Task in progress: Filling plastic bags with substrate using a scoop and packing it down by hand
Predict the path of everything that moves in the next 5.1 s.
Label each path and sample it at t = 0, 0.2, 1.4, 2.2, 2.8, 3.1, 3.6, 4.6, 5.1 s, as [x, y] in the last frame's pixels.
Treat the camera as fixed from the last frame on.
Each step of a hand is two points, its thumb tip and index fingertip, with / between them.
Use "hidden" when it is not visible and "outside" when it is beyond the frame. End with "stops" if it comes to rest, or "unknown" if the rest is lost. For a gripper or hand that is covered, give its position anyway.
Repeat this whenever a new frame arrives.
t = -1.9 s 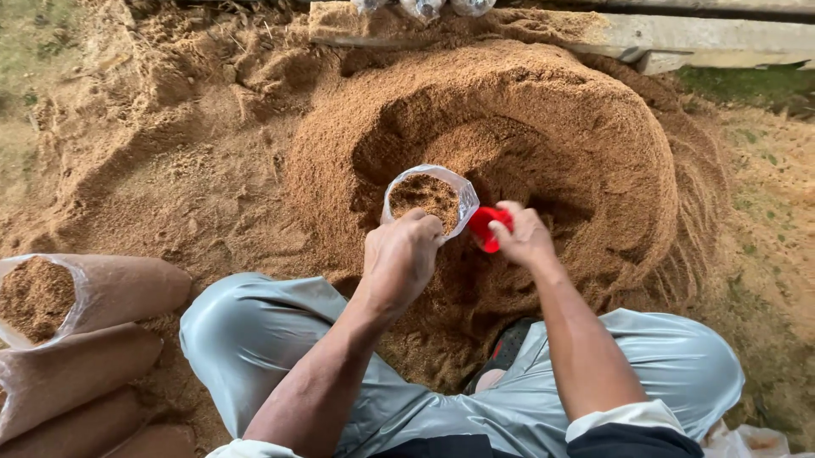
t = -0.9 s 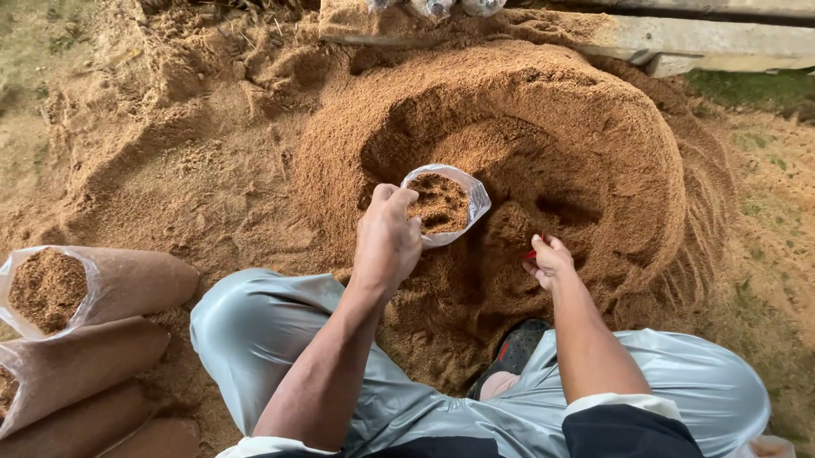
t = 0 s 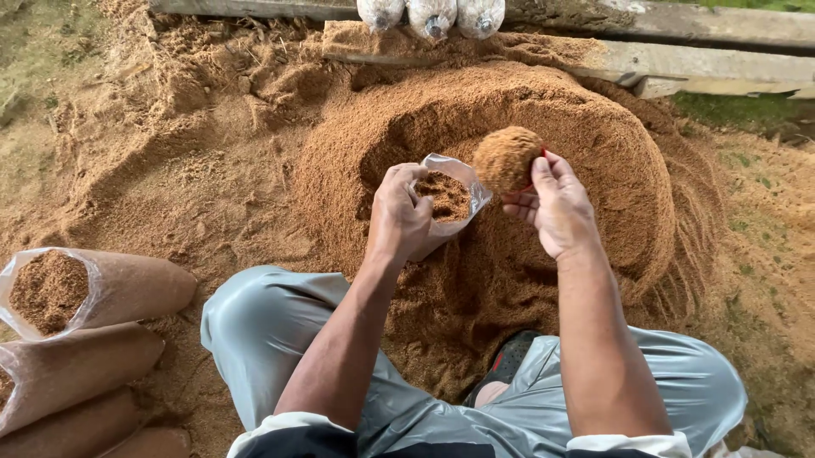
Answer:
red plastic scoop: [522, 165] [496, 158] [498, 219] [504, 224] stops
plastic bag filled with substrate: [444, 204] [439, 209] [438, 213] [427, 212] [426, 212] [419, 214] [426, 212] [445, 223] [431, 216]
left hand: [428, 201]/[428, 171] [424, 199]/[418, 176] [404, 201]/[407, 187] [392, 200]/[398, 205] [398, 208]/[394, 195] [399, 198]/[401, 201] [394, 198]/[393, 205] [441, 213]/[449, 214] [390, 205]/[389, 210]
right hand: [540, 156]/[529, 155] [494, 162]/[504, 149] [483, 206]/[511, 176] [435, 241]/[419, 226] [416, 266]/[411, 229] [414, 271]/[413, 196] [409, 253]/[417, 247] [470, 207]/[472, 201] [416, 261]/[431, 269]

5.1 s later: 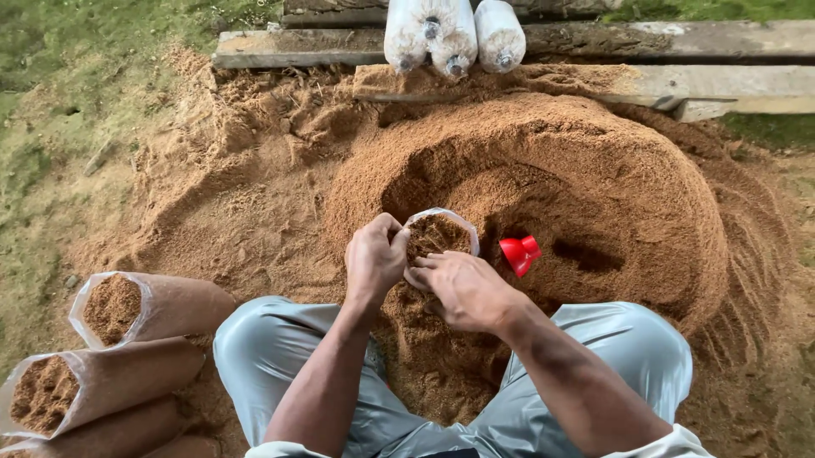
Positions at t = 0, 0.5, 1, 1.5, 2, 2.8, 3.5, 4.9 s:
red plastic scoop: [518, 253] [518, 253] [518, 253] [518, 253] [518, 253] [527, 244] [533, 238] [519, 201]
left hand: [404, 234]/[403, 239] [413, 235]/[405, 237] [415, 231]/[415, 227] [425, 229]/[378, 185] [374, 209]/[365, 198] [426, 229]/[410, 230] [465, 267]/[447, 240] [427, 239]/[424, 204]
right hand: [420, 290]/[434, 298] [411, 285]/[421, 273] [465, 221]/[470, 222] [417, 274]/[435, 209] [426, 307]/[418, 242] [456, 229]/[466, 217] [536, 246]/[552, 235] [532, 194]/[536, 187]

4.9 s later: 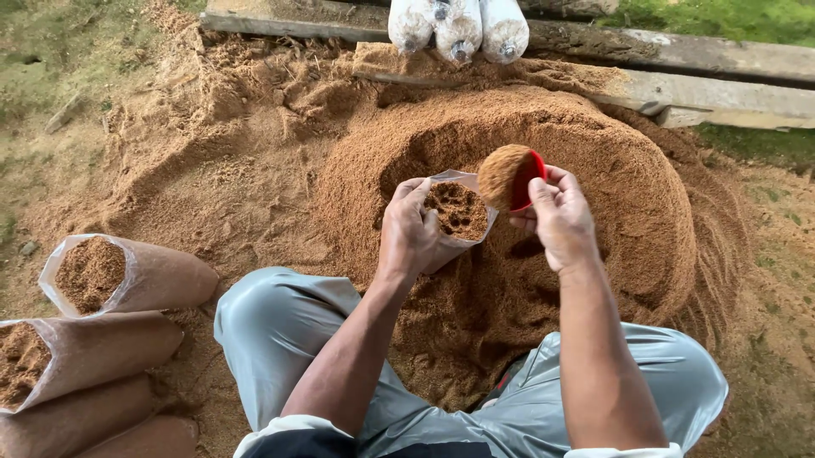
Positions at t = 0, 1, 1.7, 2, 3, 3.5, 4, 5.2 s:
red plastic scoop: [525, 181] [511, 229] [546, 242] stops
plastic bag filled with substrate: [455, 218] [447, 220] [445, 222] [446, 222] [444, 229] [438, 212] [263, 193] [117, 403]
left hand: [431, 214]/[431, 178] [417, 212]/[409, 187] [409, 208]/[410, 219] [408, 208]/[412, 218] [403, 213]/[406, 224] [392, 210]/[398, 223] [161, 227]/[183, 243] [32, 448]/[39, 450]
right hand: [535, 176]/[537, 170] [511, 233]/[547, 226] [422, 275]/[423, 209] [430, 293]/[431, 231] [478, 222]/[492, 204] [471, 203]/[473, 206] [279, 173]/[284, 189] [118, 397]/[125, 396]

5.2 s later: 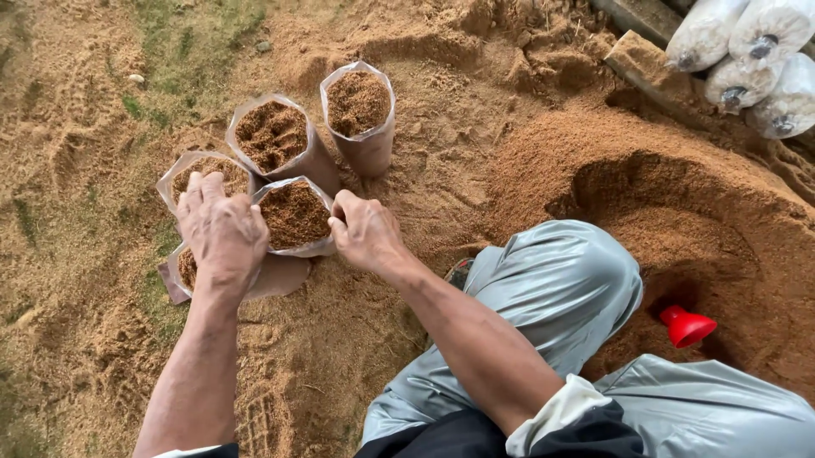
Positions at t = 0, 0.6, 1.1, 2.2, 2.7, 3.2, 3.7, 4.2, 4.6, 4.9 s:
plastic bag filled with substrate: [293, 218] [289, 222] [321, 225] stops
left hand: [247, 213]/[247, 217] [243, 212]/[238, 223] [343, 165]/[333, 161] [677, 259]/[677, 239] [668, 268]/[668, 247] [660, 270]/[661, 247] [658, 273]/[658, 252] [657, 276]/[654, 255] [667, 279]/[666, 260] [708, 298]/[708, 289]
right hand: [334, 221]/[337, 224] [319, 228]/[341, 227] [508, 168]/[541, 115] outside outside outside outside outside outside outside

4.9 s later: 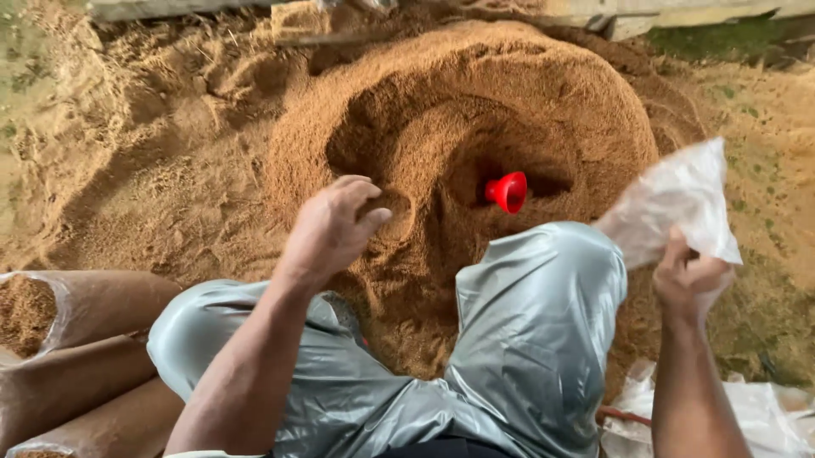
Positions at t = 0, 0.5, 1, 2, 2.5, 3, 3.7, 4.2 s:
empty clear plastic bag: [675, 207] [546, 83] [435, 121] [376, 192] [411, 210] [420, 210] [409, 208] [415, 182]
left hand: [385, 208]/[384, 198] [438, 220]/[401, 141] [347, 193]/[332, 160] [391, 187]/[398, 189] [406, 204]/[407, 209] [390, 195]/[396, 203] [374, 174]/[377, 188] [393, 177]/[391, 182]
right hand: [681, 230]/[680, 239] [568, 72]/[566, 84] [448, 139]/[448, 148] [400, 180]/[394, 182] [436, 176]/[426, 174] [445, 192]/[423, 177] [403, 204]/[405, 174] [432, 158]/[441, 183]

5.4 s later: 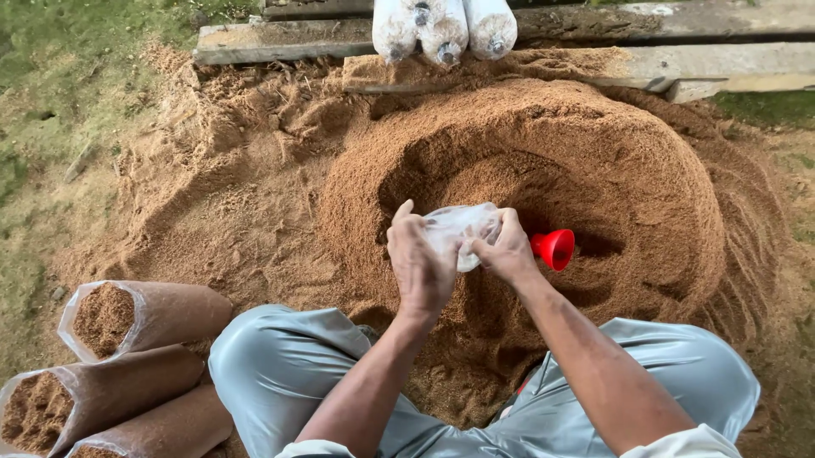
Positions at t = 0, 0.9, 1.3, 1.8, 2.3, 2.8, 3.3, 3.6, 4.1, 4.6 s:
empty clear plastic bag: [458, 233] [470, 228] [443, 230] [422, 212] [405, 211] [383, 186] [385, 191] [395, 194] [406, 204] [431, 225]
left hand: [454, 237]/[426, 222] [438, 249]/[450, 212] [422, 237]/[431, 202] [403, 217]/[409, 186] [390, 213]/[389, 189] [354, 208]/[356, 166] [356, 206]/[359, 165] [363, 210]/[370, 170] [378, 219]/[385, 180] [406, 232]/[411, 196]
right hand: [471, 241]/[487, 222] [451, 236]/[436, 208] [462, 223]/[457, 217] [445, 280]/[446, 269] [481, 253]/[483, 245] [403, 239]/[400, 219] [442, 251]/[445, 246] [437, 241]/[438, 243] [432, 265]/[425, 249] [465, 247]/[464, 240]

